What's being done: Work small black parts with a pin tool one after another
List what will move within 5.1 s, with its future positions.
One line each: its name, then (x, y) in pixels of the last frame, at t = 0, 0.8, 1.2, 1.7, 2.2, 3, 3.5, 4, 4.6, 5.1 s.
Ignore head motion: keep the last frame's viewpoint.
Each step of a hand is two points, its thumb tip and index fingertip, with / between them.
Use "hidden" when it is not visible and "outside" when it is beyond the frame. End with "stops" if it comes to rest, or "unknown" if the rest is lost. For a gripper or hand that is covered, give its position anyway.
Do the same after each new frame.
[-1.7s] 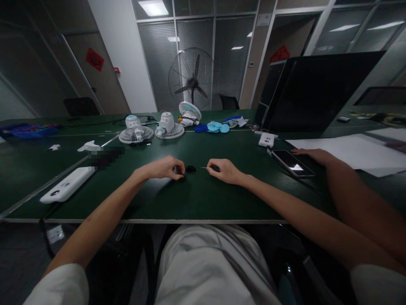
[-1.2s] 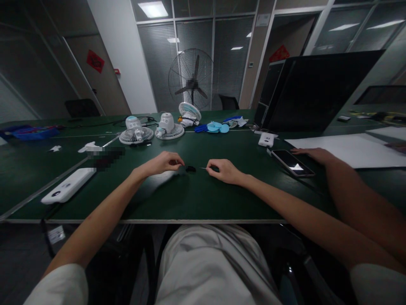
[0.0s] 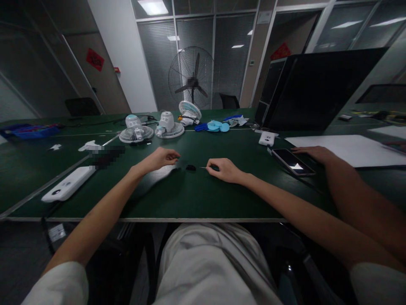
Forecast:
small black plastic part: (191, 168) (192, 167) (191, 167) (152, 152) hidden hidden hidden hidden hidden hidden
small black plastic part: hidden hidden hidden hidden hidden hidden (189, 164) (197, 170) (198, 170) (201, 172)
left hand: (177, 163)/(180, 159) (190, 167)/(194, 166) (191, 168)/(193, 167) (153, 152)/(152, 151) (129, 151)/(126, 151) (131, 151)/(126, 151) (187, 165)/(188, 162) (198, 173)/(199, 170) stops

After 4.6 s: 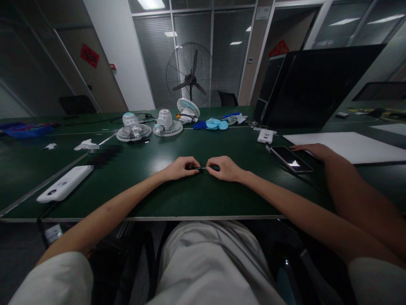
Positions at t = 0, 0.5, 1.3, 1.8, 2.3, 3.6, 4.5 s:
thin metal pin tool: (206, 169) (204, 167) (203, 167) (202, 166) (203, 162) (208, 157) (207, 159)
left hand: (198, 173)/(200, 169) (199, 173)/(201, 169) (200, 173)/(200, 169) (199, 173)/(199, 170) (200, 173)/(200, 169) (194, 167)/(195, 164) (141, 148)/(137, 147)
right hand: (209, 170)/(208, 171) (206, 170)/(205, 170) (205, 169)/(205, 169) (203, 169)/(202, 169) (205, 165)/(204, 165) (209, 158)/(209, 160) (208, 161)/(208, 162)

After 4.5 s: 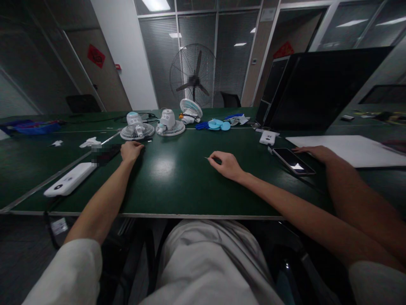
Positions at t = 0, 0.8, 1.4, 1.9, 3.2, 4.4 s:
thin metal pin tool: (209, 158) (208, 160) (207, 165) stops
small black plastic part: hidden (155, 149) (199, 166) stops
left hand: (144, 147)/(140, 146) (157, 148)/(155, 148) (199, 169)/(200, 165) stops

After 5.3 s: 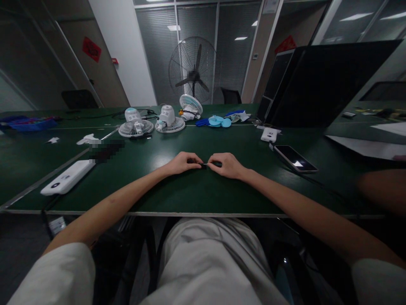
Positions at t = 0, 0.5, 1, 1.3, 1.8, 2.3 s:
tiny green circuit board: hidden (200, 162) (202, 159) (196, 156) (187, 154) hidden
left hand: (201, 167)/(203, 165) (201, 168)/(202, 164) (201, 161)/(204, 162) (194, 157)/(197, 155) (183, 154)/(187, 151) (193, 157)/(192, 157)

